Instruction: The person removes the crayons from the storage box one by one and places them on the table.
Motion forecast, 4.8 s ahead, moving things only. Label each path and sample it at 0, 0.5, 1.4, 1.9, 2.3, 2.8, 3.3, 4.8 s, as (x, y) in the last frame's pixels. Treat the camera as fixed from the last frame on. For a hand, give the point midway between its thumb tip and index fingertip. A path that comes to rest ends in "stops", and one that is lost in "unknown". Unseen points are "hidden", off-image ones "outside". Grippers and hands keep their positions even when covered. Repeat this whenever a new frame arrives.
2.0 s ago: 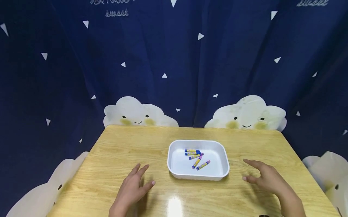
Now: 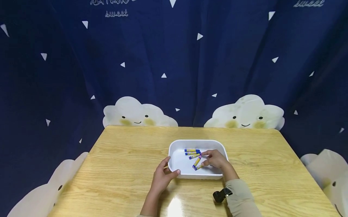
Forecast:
light purple crayon with yellow wrapper: (201, 166) (201, 167) (206, 161) (210, 157) (221, 157) (235, 154) (239, 152) (238, 152)
right hand: (203, 160) (203, 164) (201, 162) (212, 158) (222, 157) (237, 154) (242, 151) (237, 147)

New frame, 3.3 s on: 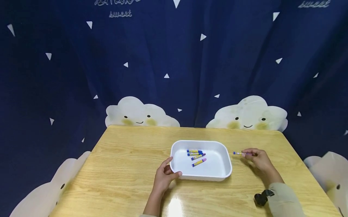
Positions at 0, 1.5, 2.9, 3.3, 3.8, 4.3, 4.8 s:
right hand: (244, 153) (240, 149) (211, 153) (205, 157) (204, 162) (204, 164) (202, 160)

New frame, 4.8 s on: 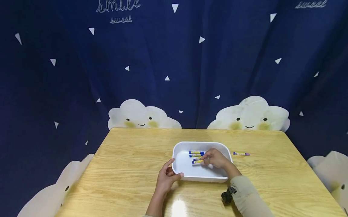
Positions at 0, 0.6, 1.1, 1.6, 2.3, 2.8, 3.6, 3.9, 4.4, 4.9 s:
pink crayon with yellow wrapper: (201, 162) (210, 159) (220, 156) (235, 156) (242, 159) (241, 160) (243, 160) stops
right hand: (204, 161) (213, 159) (223, 156) (237, 156) (244, 159) (243, 161) (245, 156) (236, 149) (219, 147) (209, 152)

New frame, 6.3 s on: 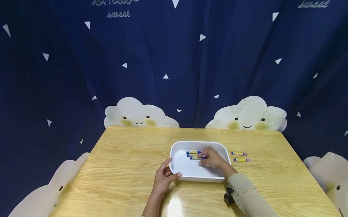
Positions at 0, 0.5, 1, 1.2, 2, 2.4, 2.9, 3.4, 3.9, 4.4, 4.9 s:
dark purple crayon with yellow wrapper: (198, 158) (198, 159) (197, 160) (198, 158) (204, 160) (218, 163) (236, 162) (247, 165) (245, 168) stops
right hand: (200, 160) (201, 161) (201, 160) (201, 159) (207, 160) (220, 163) (239, 161) (250, 164) (247, 168) (249, 159) (239, 153)

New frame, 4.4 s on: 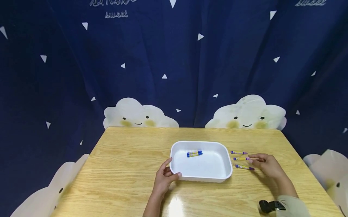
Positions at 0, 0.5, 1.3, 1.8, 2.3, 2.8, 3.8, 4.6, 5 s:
right hand: (249, 158) (239, 152) (214, 148) (204, 150) (197, 154) (198, 155) (195, 158) (198, 160) (198, 157)

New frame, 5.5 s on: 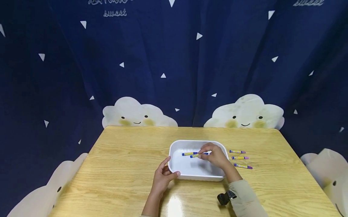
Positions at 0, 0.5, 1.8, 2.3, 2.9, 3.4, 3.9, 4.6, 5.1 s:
blue crayon with yellow wrapper: (199, 155) (210, 159) (244, 166) (253, 173) (246, 176) stops
right hand: (200, 155) (210, 159) (246, 168) (255, 172) (247, 175) (247, 175) (250, 165) (224, 154) (209, 150)

